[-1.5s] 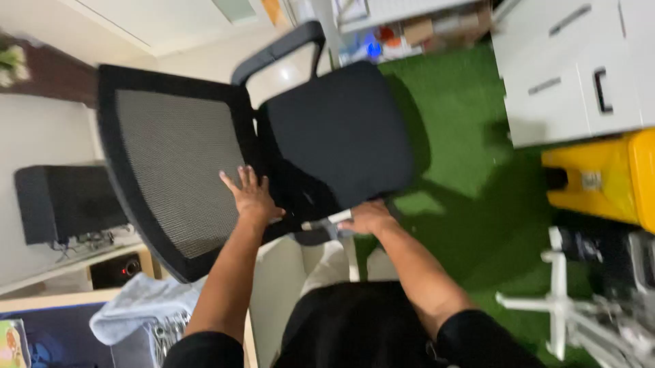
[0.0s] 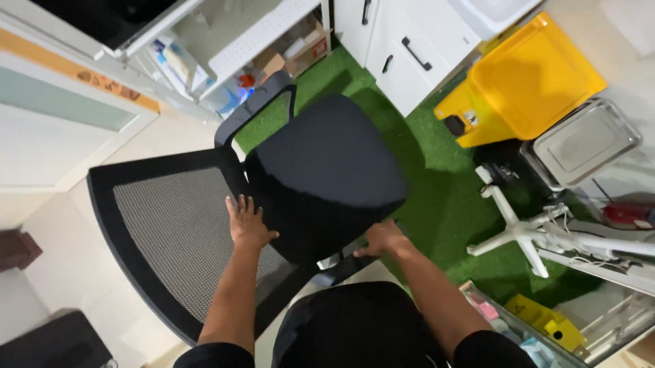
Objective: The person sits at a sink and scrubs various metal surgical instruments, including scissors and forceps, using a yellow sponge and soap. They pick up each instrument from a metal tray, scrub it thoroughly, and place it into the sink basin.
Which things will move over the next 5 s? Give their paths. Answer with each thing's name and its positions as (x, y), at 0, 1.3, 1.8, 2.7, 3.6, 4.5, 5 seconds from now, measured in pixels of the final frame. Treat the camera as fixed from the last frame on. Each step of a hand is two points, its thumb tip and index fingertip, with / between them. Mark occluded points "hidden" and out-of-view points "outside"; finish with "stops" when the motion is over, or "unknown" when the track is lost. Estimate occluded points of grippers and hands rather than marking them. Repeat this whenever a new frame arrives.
black mesh office chair: (271, 210) (270, 165) (261, 135) (261, 135) hidden hidden hidden
left hand: (277, 235)/(260, 206) (377, 175)/(359, 184) (346, 118)/(331, 125) outside outside outside outside
right hand: (355, 255)/(371, 238) (387, 54)/(378, 44) outside outside outside outside outside

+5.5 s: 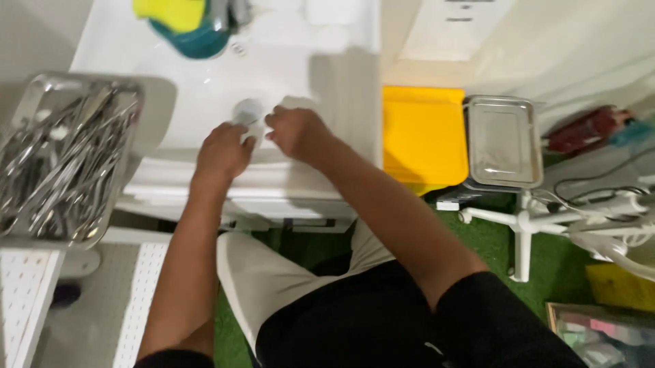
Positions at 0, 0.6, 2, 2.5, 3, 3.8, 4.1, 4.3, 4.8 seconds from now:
left hand: (253, 139)/(244, 129) (258, 139)/(249, 132) (261, 139)/(251, 130) (263, 147)/(251, 136) (254, 144)/(244, 139) (258, 147)/(248, 144) (259, 147)/(250, 145) (258, 148)/(250, 154) (246, 145)/(231, 131)
right hand: (268, 136)/(272, 126) (279, 141)/(277, 127) (284, 121)/(286, 109) (287, 157)/(267, 148) (274, 163)/(272, 154) (249, 122)/(247, 110) (230, 127)/(223, 121) (241, 128)/(236, 130) (221, 120)/(215, 116)

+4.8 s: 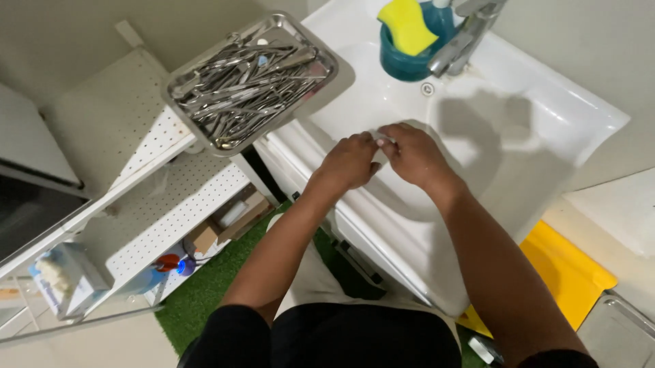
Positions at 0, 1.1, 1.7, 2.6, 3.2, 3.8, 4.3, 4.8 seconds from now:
teal soap dispenser bowl: (414, 44) (414, 44) (414, 44) (417, 53) (387, 123) (411, 148) (405, 146) (404, 147)
yellow sponge: (407, 26) (407, 26) (407, 26) (402, 29) (379, 114) (400, 140) stops
left hand: (379, 169)/(376, 151) (380, 105)/(384, 87) (407, 90)/(396, 58) (387, 58)/(401, 70) (368, 137)/(375, 145) (384, 156)/(389, 154) (387, 132)/(383, 139) (393, 142)/(379, 141)
right hand: (383, 142)/(380, 135) (412, 38)/(419, 30) outside (402, 52)/(420, 17) (389, 137)/(389, 88) (448, 87)/(427, 95) (435, 90)/(408, 109) (430, 94)/(405, 110)

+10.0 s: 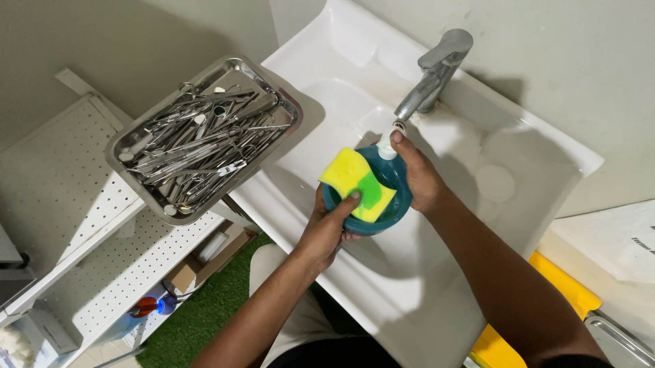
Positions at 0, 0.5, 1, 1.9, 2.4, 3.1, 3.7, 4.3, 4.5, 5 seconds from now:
teal soap dispenser bowl: (368, 189) (367, 190) (367, 189) (357, 160) (375, 135) (378, 146) (374, 145) (373, 142) (361, 132) (350, 77)
yellow sponge: (357, 185) (356, 186) (357, 185) (347, 156) (365, 133) (368, 141) (365, 141) (364, 139) (352, 131) (341, 74)
left hand: (356, 193)/(344, 178) (357, 193)/(342, 177) (356, 194)/(343, 176) (356, 166)/(321, 163) (375, 139)/(353, 153) (378, 147)/(360, 162) (375, 148)/(349, 163) (374, 147)/(349, 160) (362, 139)/(335, 153) (349, 79)/(329, 91)
right hand: (395, 131)/(366, 148) (392, 136)/(367, 151) (391, 139)/(372, 150) (438, 111)/(435, 116) (416, 67)/(416, 47) (437, 52)/(423, 42) (437, 51)/(423, 38) (428, 66)/(420, 49) (422, 90)/(429, 53) (411, 110)/(418, 106)

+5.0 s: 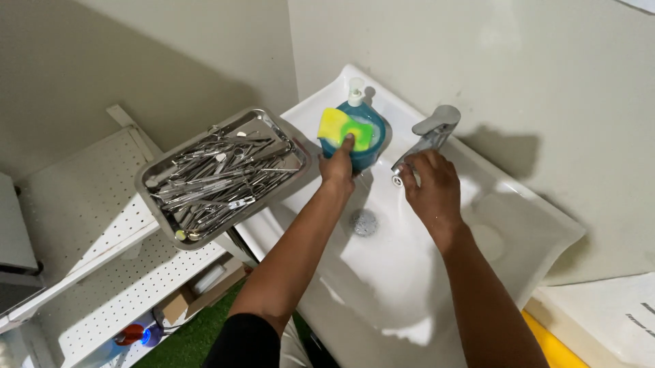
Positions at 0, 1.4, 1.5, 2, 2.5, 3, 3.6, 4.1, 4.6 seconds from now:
teal soap dispenser bowl: (353, 133) (349, 113) (349, 114) (377, 134) (382, 135) (389, 128) stops
yellow sponge: (345, 130) (340, 113) (341, 114) (366, 130) (374, 129) (381, 128) (385, 135) stops
left hand: (351, 135)/(333, 143) (354, 131)/(309, 123) (350, 135)/(312, 126) (363, 147)/(335, 132) (363, 142)/(345, 135) (365, 130)/(349, 106) (375, 148)/(355, 108) (375, 146)/(362, 115) (382, 140)/(366, 108)
right hand: (402, 168)/(408, 165) (403, 167)/(410, 162) (403, 167)/(409, 161) (390, 175)/(385, 160) (380, 181)/(377, 162) (377, 198)/(374, 188) (374, 203)/(373, 190) (376, 204)/(374, 191) (372, 210)/(373, 189)

